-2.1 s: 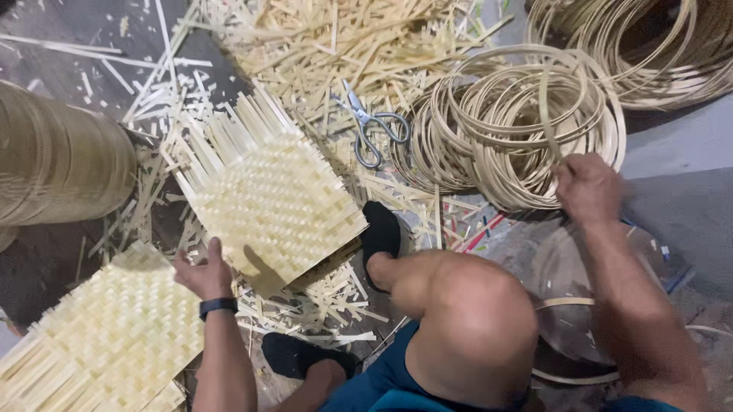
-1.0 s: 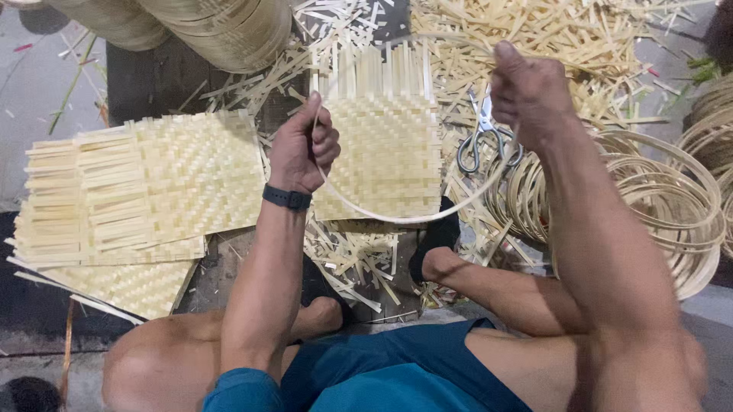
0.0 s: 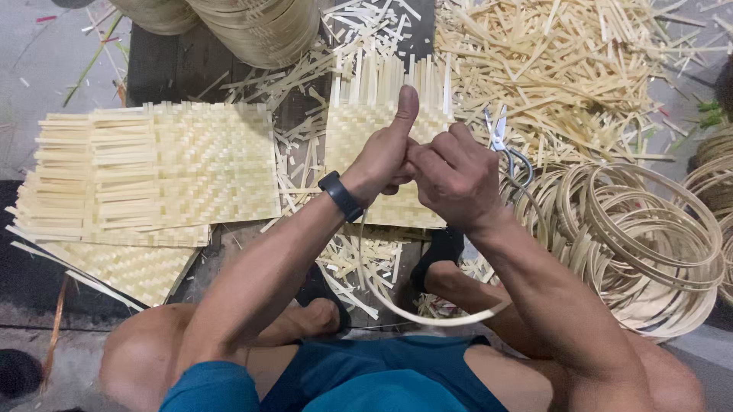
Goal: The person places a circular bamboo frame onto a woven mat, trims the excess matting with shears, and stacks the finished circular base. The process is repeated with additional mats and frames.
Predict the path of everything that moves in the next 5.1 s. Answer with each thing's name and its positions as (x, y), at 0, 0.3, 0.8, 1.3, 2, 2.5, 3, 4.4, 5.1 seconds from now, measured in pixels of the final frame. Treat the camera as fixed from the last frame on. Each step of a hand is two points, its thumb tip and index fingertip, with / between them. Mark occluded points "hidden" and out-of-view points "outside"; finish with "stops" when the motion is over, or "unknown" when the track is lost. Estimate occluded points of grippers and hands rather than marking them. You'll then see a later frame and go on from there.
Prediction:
thin bamboo hoop: (444, 243) (422, 123) (413, 150) (393, 161) (387, 157) (387, 162) (386, 165) (394, 167) (386, 173)
woven bamboo mat: (387, 143) (387, 143) (387, 143) (387, 143) (387, 143) (387, 143) (387, 143) (395, 156) (387, 164)
left hand: (403, 90)/(396, 159) (308, 87)/(333, 100) (333, 84)/(325, 110) (336, 142)/(332, 135) (335, 144)/(333, 134) (335, 148)/(330, 143) (334, 150)/(330, 147) (392, 95)/(386, 107) (380, 104)/(369, 111)
right hand: (406, 157)/(413, 155) (526, 90)/(504, 93) (515, 103)/(514, 142) (450, 154)/(455, 150) (442, 158)/(444, 156) (440, 161)/(446, 157) (440, 162)/(445, 161) (408, 103)/(409, 100) (425, 93)/(422, 100)

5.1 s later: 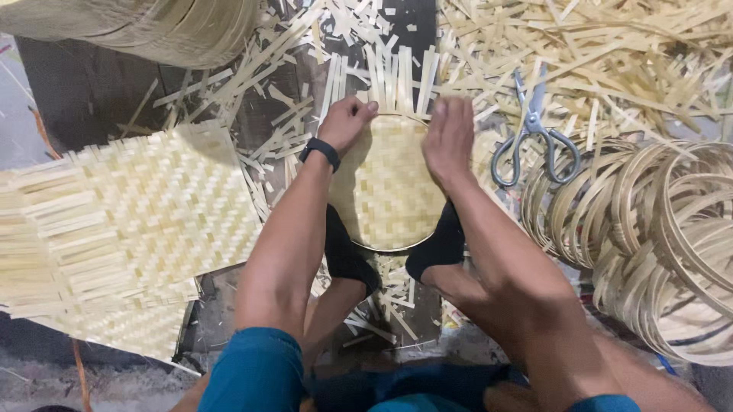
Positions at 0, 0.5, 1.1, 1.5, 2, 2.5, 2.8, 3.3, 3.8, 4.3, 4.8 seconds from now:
thin bamboo hoop: (393, 183) (397, 194) (393, 168) (381, 185) (386, 182) (391, 193) (404, 182) (397, 186) (388, 185) stops
woven bamboo mat: (393, 177) (392, 194) (393, 167) (381, 182) (386, 182) (391, 196) (404, 185) (399, 190) (390, 185) stops
round wooden mold: hidden hidden hidden hidden (387, 180) (391, 194) (405, 183) (398, 190) (391, 184) (388, 186) (392, 190)
metal shears: (533, 126) (533, 126) (533, 126) (533, 126) (533, 126) (533, 126) (533, 126) (533, 126) (523, 152) (475, 197) (482, 183)
left hand: (375, 103)/(362, 111) (329, 161)/(328, 175) (312, 176)/(309, 175) (315, 184)/(316, 184) (270, 168)/(287, 170) (309, 186)/(306, 181) (302, 185)/(294, 177) (364, 189)/(336, 175) (422, 202)/(365, 153) (416, 207)/(357, 158) (410, 224)/(380, 156)
right hand: (435, 101)/(431, 102) (327, 149)/(360, 142) (560, 158)/(575, 137) (449, 208)/(463, 189) (499, 169)/(476, 161) (366, 225)/(417, 154) (375, 221)/(417, 148) (416, 180)/(453, 140) (506, 179)/(521, 177) (453, 210)/(453, 220) (477, 201)/(500, 181)

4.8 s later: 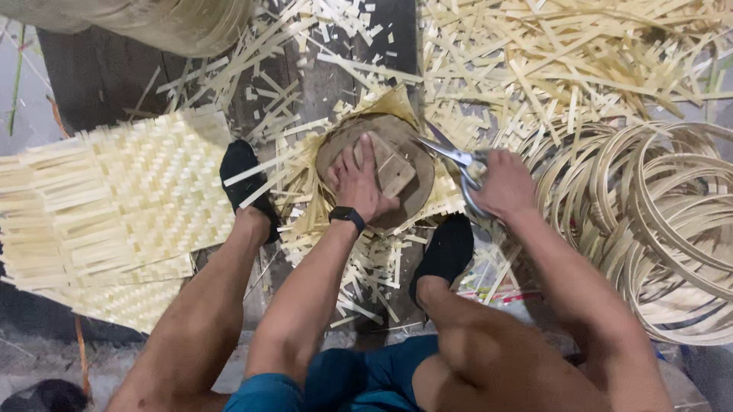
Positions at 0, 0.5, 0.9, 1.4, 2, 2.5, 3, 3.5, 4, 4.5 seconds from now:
thin bamboo hoop: (374, 172) (378, 178) (385, 182) (382, 185) (376, 196) (373, 192) (378, 194) (373, 199) (366, 192) (372, 197)
woven bamboo mat: (374, 172) (373, 179) (377, 186) (371, 182) (374, 188) (372, 186) (377, 191) (373, 195) (366, 189) (371, 195)
round wooden mold: (376, 171) (379, 178) (386, 183) (383, 184) (377, 196) (372, 192) (375, 195) (372, 200) (365, 193) (371, 196)
metal shears: (465, 160) (440, 139) (439, 144) (435, 144) (450, 158) (445, 156) (432, 156) (430, 157) (434, 149) (443, 159)
left hand: (396, 205)/(362, 136) (393, 216)/(368, 140) (380, 224)/(398, 154) (409, 217)/(357, 155) (381, 240)/(383, 163) (413, 207)/(340, 176) (405, 232)/(361, 166) (382, 240)/(373, 180) (377, 229)/(359, 169) (397, 237)/(368, 166)
right hand: (463, 179)/(486, 159) (452, 152)/(475, 135) (461, 158)/(472, 138) (465, 162)/(474, 146) (476, 168)/(483, 151) (470, 172)/(480, 149) (461, 157)/(465, 149) (456, 164)/(464, 160) (457, 166)/(466, 159) (468, 162)/(473, 158)

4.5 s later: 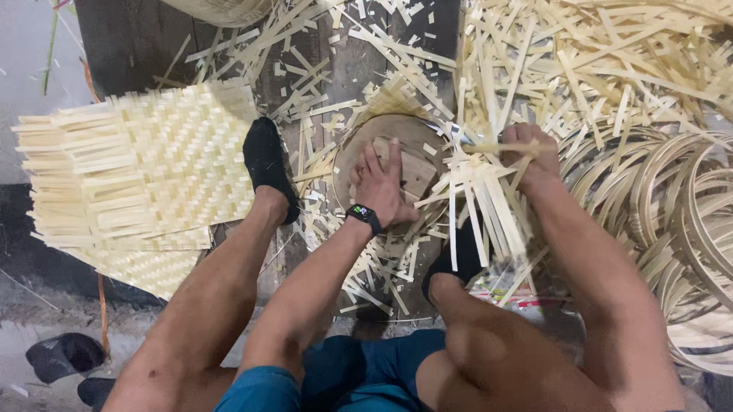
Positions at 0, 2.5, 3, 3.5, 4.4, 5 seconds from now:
thin bamboo hoop: (393, 174) (404, 175) (399, 162) (420, 182) (414, 188) (415, 177)
round wooden mold: (393, 173) (371, 203) (364, 187) (402, 198) (410, 192) (412, 178)
metal shears: (472, 140) hidden hidden (554, 113) stops
left hand: (415, 217)/(392, 140) (435, 201)/(435, 154) (438, 163)/(404, 118) (408, 117)/(396, 99) (358, 151)/(354, 156) (351, 162)/(357, 164)

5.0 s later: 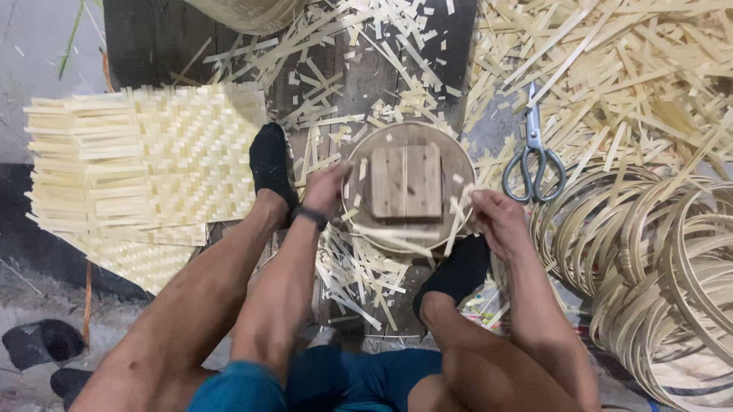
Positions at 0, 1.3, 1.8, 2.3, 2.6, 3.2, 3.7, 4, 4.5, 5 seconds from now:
thin bamboo hoop: (408, 188) (417, 147) (358, 131) (370, 151) (396, 157) (432, 88) outside outside hidden hidden
woven bamboo mat: hidden (414, 146) (360, 131) (370, 151) (398, 157) (432, 89) outside outside hidden hidden
round wooden mold: (407, 184) (437, 164) (472, 178) (443, 174) (426, 171) (400, 166) stops
woven bamboo mat: (172, 158) (172, 158) (172, 158) (172, 158) (172, 158) (172, 158) (172, 158) (172, 158) (188, 152) (175, 164)
left hand: (348, 168)/(354, 171) (406, 176)/(398, 141) (302, 113)/(308, 108) (298, 112)/(302, 111) (368, 127)/(357, 115) (365, 157)/(382, 139) outside outside (220, 172)/(214, 187) (213, 199)/(220, 208)
right hand: (469, 203)/(469, 205) (448, 155)/(419, 154) (527, 177)/(483, 162) (461, 188)/(447, 188) (446, 227)/(449, 229) (451, 229)/(454, 230) (452, 228)/(454, 227) (452, 228)/(453, 228) (456, 227)/(457, 225) (451, 234)/(454, 232)

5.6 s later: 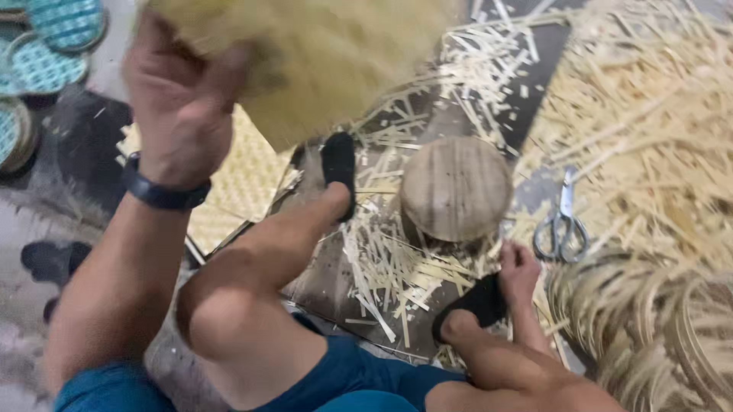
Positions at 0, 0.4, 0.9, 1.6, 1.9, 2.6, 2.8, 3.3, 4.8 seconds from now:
woven bamboo mat: (315, 48) (502, 160) (506, 142) (520, 158) (517, 191) (561, 224) stops
thin bamboo hoop: hidden hidden hidden outside outside outside outside outside (718, 207)
left hand: (242, 56)/(224, 15) (418, 174)/(421, 161) (412, 180)/(408, 171) (435, 236)/(435, 233) (434, 242)/(436, 245) (472, 252)/(472, 256) (471, 253)/(469, 258) (475, 255)/(474, 259) (559, 122)/(586, 126)
right hand: (507, 244)/(504, 246) (521, 215)/(521, 215) (514, 209)/(515, 212) (588, 229)/(602, 222) (698, 387)/(712, 389) (710, 388)/(721, 394) (708, 389)/(717, 391) outside outside

